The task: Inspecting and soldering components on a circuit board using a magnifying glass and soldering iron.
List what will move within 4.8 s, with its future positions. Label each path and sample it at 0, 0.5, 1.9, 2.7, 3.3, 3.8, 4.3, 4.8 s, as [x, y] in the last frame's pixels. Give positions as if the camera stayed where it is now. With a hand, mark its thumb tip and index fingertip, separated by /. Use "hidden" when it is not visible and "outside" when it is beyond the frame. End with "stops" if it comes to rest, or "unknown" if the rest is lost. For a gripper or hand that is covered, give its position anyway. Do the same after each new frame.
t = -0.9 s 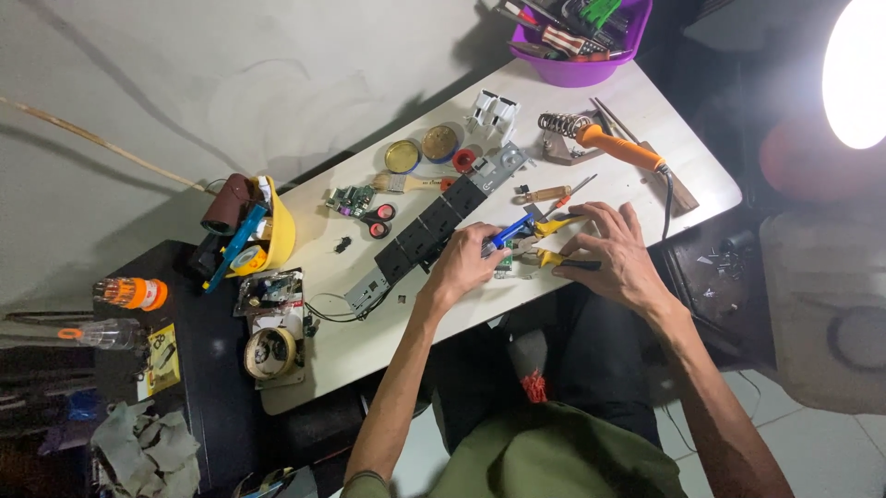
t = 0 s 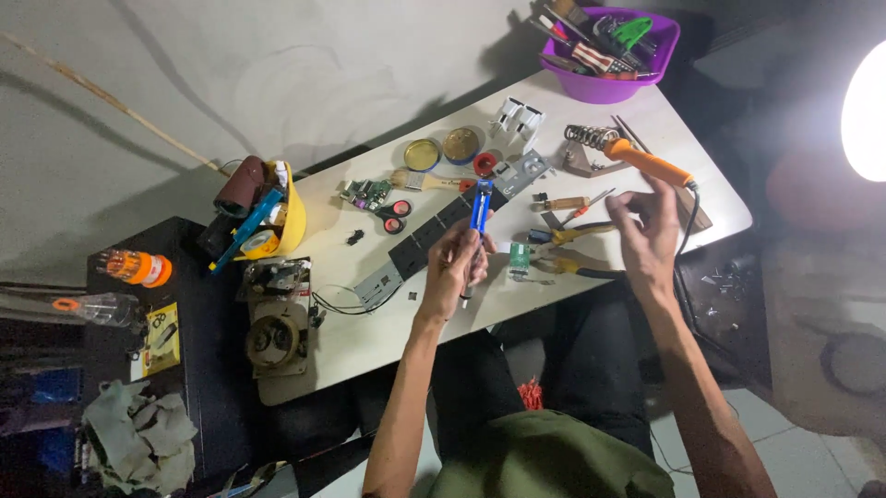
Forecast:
blue desoldering pump: [478, 221] [477, 237] [498, 252] stops
orange soldering iron: [640, 159] [638, 160] [637, 282] [625, 264] [626, 244] [620, 244] stops
left hand: [474, 232]/[488, 217] [483, 246]/[492, 227] [507, 265]/[501, 263] [511, 267]/[504, 264] [513, 266]/[509, 255] stops
right hand: [607, 202]/[643, 167] [634, 162]/[639, 147] [616, 282]/[632, 269] [618, 258]/[616, 245] [627, 236]/[614, 230] [618, 231]/[610, 239] [611, 228]/[606, 242] [609, 228]/[604, 239]

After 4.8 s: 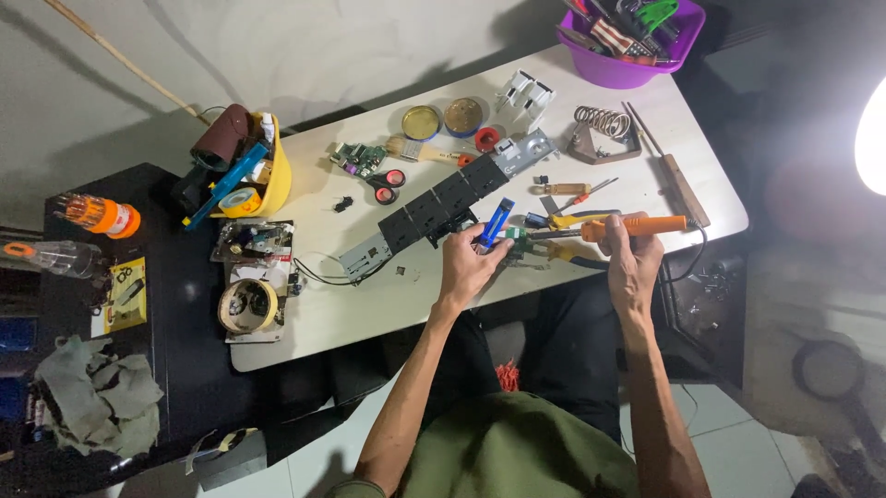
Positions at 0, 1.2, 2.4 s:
blue desoldering pump: [493, 225] [484, 222] [487, 162]
left hand: [506, 245]/[503, 230] [497, 237]/[484, 242] [495, 172]/[497, 151]

